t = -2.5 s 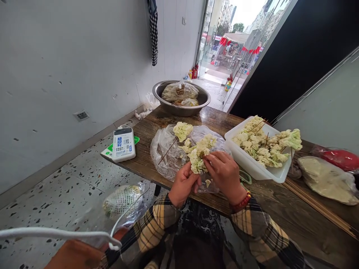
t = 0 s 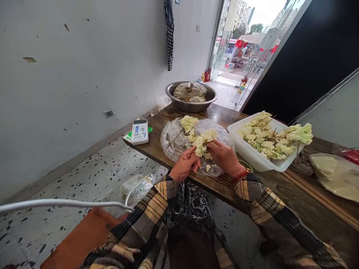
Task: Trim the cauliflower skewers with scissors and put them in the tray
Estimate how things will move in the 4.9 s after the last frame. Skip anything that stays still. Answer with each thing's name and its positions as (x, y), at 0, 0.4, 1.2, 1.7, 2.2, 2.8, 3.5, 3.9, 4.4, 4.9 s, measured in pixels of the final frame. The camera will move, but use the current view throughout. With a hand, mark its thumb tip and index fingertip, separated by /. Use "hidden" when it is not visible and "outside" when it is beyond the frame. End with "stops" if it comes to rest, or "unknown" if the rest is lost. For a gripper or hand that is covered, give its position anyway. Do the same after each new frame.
cauliflower skewer: (203, 143) (207, 145) (203, 138) (202, 137) (204, 134) (204, 137) (207, 137) (205, 137) (207, 136) (208, 139)
green-handled scissors: (245, 165) (245, 165) (232, 169) (237, 166) (231, 149) (224, 152) stops
left hand: (203, 156)/(203, 150) (203, 157)/(201, 155) (198, 151)/(196, 161) (196, 150)/(195, 161) (202, 146)/(199, 155) (203, 150)/(200, 150) (206, 150)/(201, 151) (203, 148)/(199, 154) (205, 149)/(200, 152) (208, 153)/(204, 154)
right hand: (208, 149)/(207, 149) (217, 149)/(214, 146) (237, 173)/(235, 161) (243, 172)/(238, 160) (235, 156)/(232, 143) (232, 158)/(227, 147) (233, 159)/(228, 147) (232, 159)/(226, 148) (231, 161)/(226, 149) (233, 162)/(228, 150)

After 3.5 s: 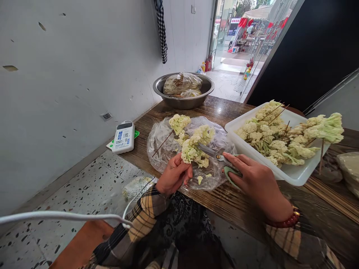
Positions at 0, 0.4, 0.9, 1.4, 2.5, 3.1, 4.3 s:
green-handled scissors: (221, 159) (222, 160) (221, 161) (222, 162) (225, 160) (222, 160) (232, 154)
left hand: (194, 162)/(190, 162) (190, 160)/(186, 166) (193, 161)/(188, 163) (198, 164)/(194, 164) (193, 160)/(189, 161) (194, 161)/(191, 160) (183, 156)/(181, 170)

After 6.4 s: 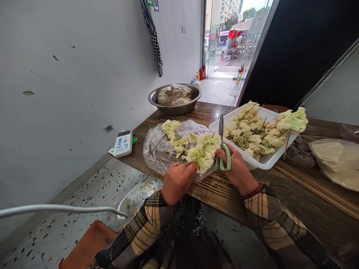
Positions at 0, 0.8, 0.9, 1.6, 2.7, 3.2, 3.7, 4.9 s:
cauliflower skewer: (205, 151) (201, 151) (200, 151) (195, 152) (199, 149) (199, 156) (184, 146) (185, 146)
green-handled scissors: (222, 144) (222, 146) (220, 146) (218, 149) (225, 145) (224, 144) (221, 144) (213, 161)
left hand: (194, 170)/(196, 167) (189, 164)/(192, 165) (186, 162)/(190, 162) (178, 150)/(182, 149) (186, 164)/(192, 162) (187, 164)/(189, 169) (178, 157)/(180, 165) (179, 158)/(184, 161)
right hand: (217, 149)/(215, 143) (213, 153)/(214, 144) (212, 154)/(213, 144) (210, 154)/(212, 148) (216, 150)/(217, 142) (216, 150)/(216, 142) (214, 153)/(216, 139) (224, 169)/(214, 156)

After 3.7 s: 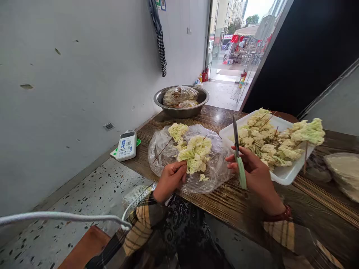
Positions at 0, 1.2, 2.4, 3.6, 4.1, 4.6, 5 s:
green-handled scissors: (238, 154) (228, 171) (224, 162) (220, 162) stops
left hand: (189, 165)/(190, 173) (189, 166)/(193, 169) (193, 168)/(195, 157) (191, 170)/(192, 158) (191, 170)/(192, 158) (190, 169)/(190, 155) (192, 170)/(192, 155)
right hand: (229, 163)/(231, 148) (241, 182)/(229, 166) (237, 174)/(228, 161) (235, 169)/(228, 163) (237, 170)/(231, 168) (236, 173)/(232, 167) (234, 175)/(230, 168)

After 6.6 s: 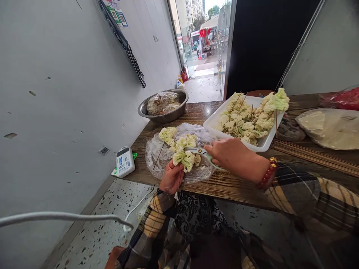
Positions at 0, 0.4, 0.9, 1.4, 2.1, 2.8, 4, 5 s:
cauliflower skewer: (185, 152) (184, 153) (182, 152) (183, 153) (184, 153) (183, 153) (179, 154) (177, 154)
green-handled scissors: (203, 152) (201, 150) (208, 153) (207, 150) (204, 150) (204, 153) (222, 152) (217, 164)
right hand: (214, 156)/(212, 154) (215, 155)/(211, 151) (211, 160)/(209, 151) (220, 157)/(212, 150) (217, 154)/(212, 151) (210, 160)/(204, 150) (221, 161)/(220, 149) (213, 168)/(208, 162)

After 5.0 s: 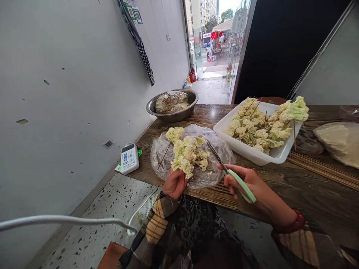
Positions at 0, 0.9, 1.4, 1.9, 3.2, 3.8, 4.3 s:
cauliflower skewer: (184, 156) (184, 157) (187, 157) (185, 156) (192, 157) (186, 156) (182, 153)
green-handled scissors: (227, 171) (209, 171) (212, 172) (207, 169) (225, 167) (216, 190) (208, 189)
left hand: (185, 170)/(182, 154) (188, 170)/(186, 156) (193, 171)/(190, 157) (191, 169)/(189, 157) (193, 169)/(191, 158) (190, 168)/(186, 155) (188, 169)/(183, 158)
right hand: (223, 175)/(216, 168) (209, 183)/(209, 167) (209, 182)/(209, 167) (205, 180)/(205, 164) (217, 174)/(216, 163) (213, 197)/(211, 180) (204, 198)/(205, 182)

